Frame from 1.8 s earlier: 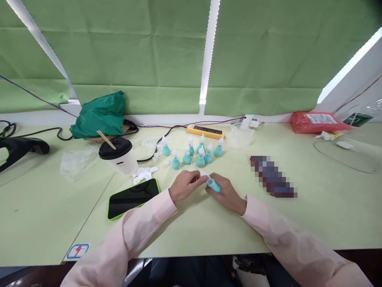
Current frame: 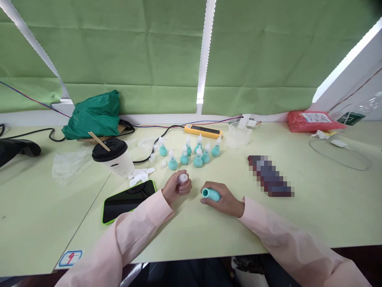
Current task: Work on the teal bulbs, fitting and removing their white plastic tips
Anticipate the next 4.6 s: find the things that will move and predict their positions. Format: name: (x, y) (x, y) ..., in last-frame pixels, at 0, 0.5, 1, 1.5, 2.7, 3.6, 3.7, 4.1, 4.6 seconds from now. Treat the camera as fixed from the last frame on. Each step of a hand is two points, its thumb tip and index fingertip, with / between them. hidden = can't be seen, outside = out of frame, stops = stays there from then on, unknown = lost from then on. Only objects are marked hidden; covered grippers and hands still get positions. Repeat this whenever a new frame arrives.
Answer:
teal bulb: (211, 195) (207, 177) stops
teal bulb: (173, 164) (173, 164) (173, 164) (173, 164) (173, 164) (173, 164) (173, 164) (173, 164) (206, 187)
clear plastic connector: (183, 179) (193, 177) (206, 187) (205, 187) (206, 189) (198, 188) (198, 188) (199, 193) hidden
white plastic tip: (183, 178) (187, 175) (200, 185) (199, 187) (187, 183) stops
white plastic tip: (171, 155) (171, 155) (171, 155) (171, 155) (171, 155) (171, 155) (171, 155) (171, 155) (189, 179)
left hand: (190, 171)/(184, 186) (193, 179)/(191, 173) (201, 188)/(204, 181) (198, 189)/(203, 188) (187, 179)/(188, 180) (179, 177)/(184, 177) (178, 174)/(181, 173) (174, 160)/(169, 146) (198, 185)/(198, 179)
right hand: (202, 200)/(203, 195) (205, 183)/(208, 172) (206, 192)/(203, 184) (203, 191)/(202, 187) (206, 189)/(210, 195) (200, 192)/(198, 186) (200, 191)/(197, 185) (207, 187)/(204, 185) (202, 206)/(207, 182)

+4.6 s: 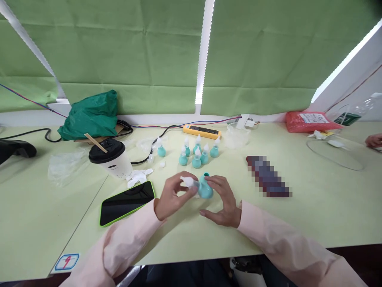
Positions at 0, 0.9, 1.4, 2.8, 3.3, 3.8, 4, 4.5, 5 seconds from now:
teal bulb: (205, 190) (208, 199) (212, 195) (209, 194) (209, 197) (204, 201) (205, 206) (216, 173) (215, 176)
white plastic tip: (187, 182) (189, 191) (177, 178) hidden hidden hidden hidden hidden hidden
clear plastic connector: (196, 185) (196, 194) (200, 190) (197, 188) (196, 191) (193, 197) (187, 194) (176, 182) hidden
left hand: (196, 188)/(196, 181) (193, 181)/(186, 197) (180, 180)/(178, 177) (192, 183)/(194, 188) (176, 180)/(180, 182) (197, 189)/(186, 204) (191, 184)/(182, 200) (180, 183)/(177, 181) (184, 154)/(179, 144)
right hand: (201, 208)/(206, 185) (204, 202)/(199, 191) (205, 197)/(203, 187) (203, 194)/(206, 192) (201, 200)/(201, 191) (200, 205)/(199, 199) (202, 212)/(201, 206) (215, 172)/(219, 168) (215, 178)/(215, 168)

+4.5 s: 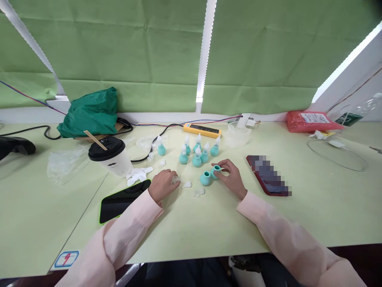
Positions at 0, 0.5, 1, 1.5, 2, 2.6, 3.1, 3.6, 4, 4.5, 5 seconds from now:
teal bulb: (183, 159) (183, 159) (197, 175) (213, 203) (211, 197) (211, 196) (212, 195) (212, 196) (214, 193) (212, 196) (208, 203)
white plastic tip: (183, 150) (183, 150) (188, 159) (183, 177) hidden hidden hidden hidden hidden hidden hidden
clear plastic connector: hidden hidden hidden (199, 197) (199, 187) (201, 189) (200, 189) (201, 189) (200, 185) (199, 190) (196, 202)
left hand: (180, 182)/(177, 179) (185, 152)/(179, 142) (195, 164)/(191, 165) (191, 168)/(180, 184) (185, 176)/(185, 172) (197, 193)/(201, 189) (194, 193)/(199, 194) (195, 191)/(196, 192) (189, 178)/(191, 184) (186, 179)/(188, 180) (191, 184)/(186, 202)
right hand: (215, 171)/(219, 166) (215, 177)/(215, 166) (208, 194)/(220, 176) (208, 204)/(202, 191) (205, 199)/(204, 187) (204, 198)/(208, 195) (205, 198)/(207, 193) (206, 199)/(207, 193) (207, 196)/(208, 190) (206, 199)/(203, 188) (198, 209)/(198, 203)

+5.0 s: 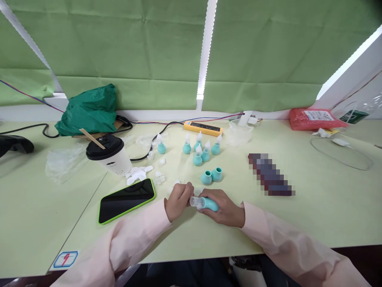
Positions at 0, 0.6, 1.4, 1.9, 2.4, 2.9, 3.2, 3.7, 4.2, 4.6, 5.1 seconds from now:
teal bulb: (209, 204) (210, 207) (222, 166) stops
teal bulb: (198, 159) (198, 159) (198, 159) (196, 154) (215, 207) (215, 204) (214, 197) stops
white plastic tip: (199, 150) (199, 150) (199, 150) (194, 147) (198, 195) hidden hidden hidden hidden hidden hidden
clear plastic connector: (198, 203) (198, 203) (188, 183) stops
clear plastic connector: hidden hidden hidden hidden (208, 202) (204, 199) (206, 191) (203, 187) stops
left hand: (192, 184)/(187, 202) (198, 188)/(190, 204) (196, 170)/(193, 157) (198, 152)/(194, 148) (207, 193)/(199, 201) (187, 177)/(182, 177) (192, 182)/(195, 174) (198, 192)/(204, 192) (196, 188)/(199, 189) (197, 191)/(199, 188) (198, 187)/(202, 181)
right hand: (199, 209)/(199, 204) (200, 218)/(202, 211) (224, 162)/(222, 160) (225, 169)/(236, 159) (208, 208)/(202, 197) (205, 206)/(203, 195) (205, 197)/(207, 190) (207, 194)/(207, 190) (206, 196)/(208, 194) (207, 197)/(210, 195) (207, 192)/(212, 191)

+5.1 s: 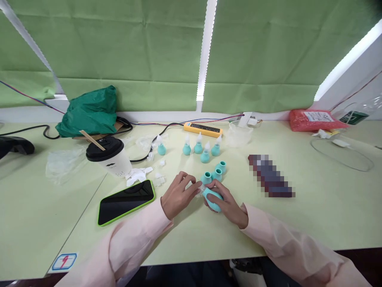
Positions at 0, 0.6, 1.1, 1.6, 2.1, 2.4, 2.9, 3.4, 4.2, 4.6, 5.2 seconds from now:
teal bulb: (213, 199) (213, 200) (212, 200) (216, 201) (214, 196) (210, 203) (222, 197) (235, 162) (233, 168) stops
teal bulb: (186, 149) (186, 149) (186, 149) (186, 149) (186, 149) (186, 149) (186, 149) (186, 149) (186, 140) (216, 199) (219, 195)
white plastic tip: (187, 140) (187, 140) (187, 140) (187, 140) (187, 140) (187, 140) (187, 140) (187, 140) (179, 137) (200, 183) (177, 171)
clear plastic connector: (202, 188) (202, 193) (201, 189) (202, 190) (201, 190) (198, 197) (186, 181) (177, 170) hidden hidden hidden
left hand: (197, 188)/(202, 183) (198, 194)/(199, 199) (197, 199)/(200, 197) (187, 183)/(190, 181) (180, 176)/(186, 174) (204, 198)/(197, 199) (185, 172)/(185, 186) (179, 172)/(179, 166) (185, 138)/(182, 134) (205, 182)/(197, 180) (184, 172)/(179, 172)
right hand: (207, 193)/(211, 192) (206, 200)/(208, 198) (206, 196)/(210, 194) (209, 192)/(209, 189) (204, 200)/(203, 192) (200, 208)/(200, 205) (212, 202)/(213, 200) (232, 161)/(233, 158) (237, 161)/(242, 152) (208, 205)/(208, 186) (206, 197)/(205, 186)

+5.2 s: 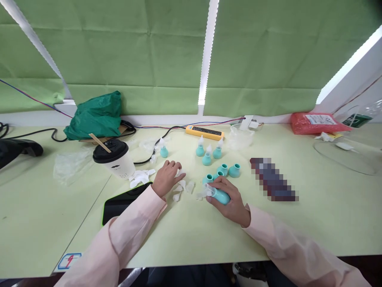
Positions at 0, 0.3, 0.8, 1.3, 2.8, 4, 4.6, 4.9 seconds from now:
teal bulb: (221, 196) (216, 196) (211, 201) (212, 201) (214, 202) (215, 201) (225, 197) (219, 199)
clear plastic connector: (210, 191) (206, 185) (204, 186) (205, 188) (205, 189) (207, 188) (216, 180) (209, 184)
left hand: (187, 174)/(182, 174) (192, 179)/(193, 173) (198, 195)/(206, 192) (198, 190)/(200, 189) (201, 193)/(201, 193) (204, 192)/(207, 192) (187, 175)/(189, 176) (182, 173)/(189, 169)
right hand: (209, 198)/(207, 187) (207, 198)/(208, 190) (210, 195)/(210, 193) (208, 198)/(209, 194) (209, 198)/(210, 197) (210, 197)/(211, 193) (224, 189)/(223, 185) (213, 196)/(212, 192)

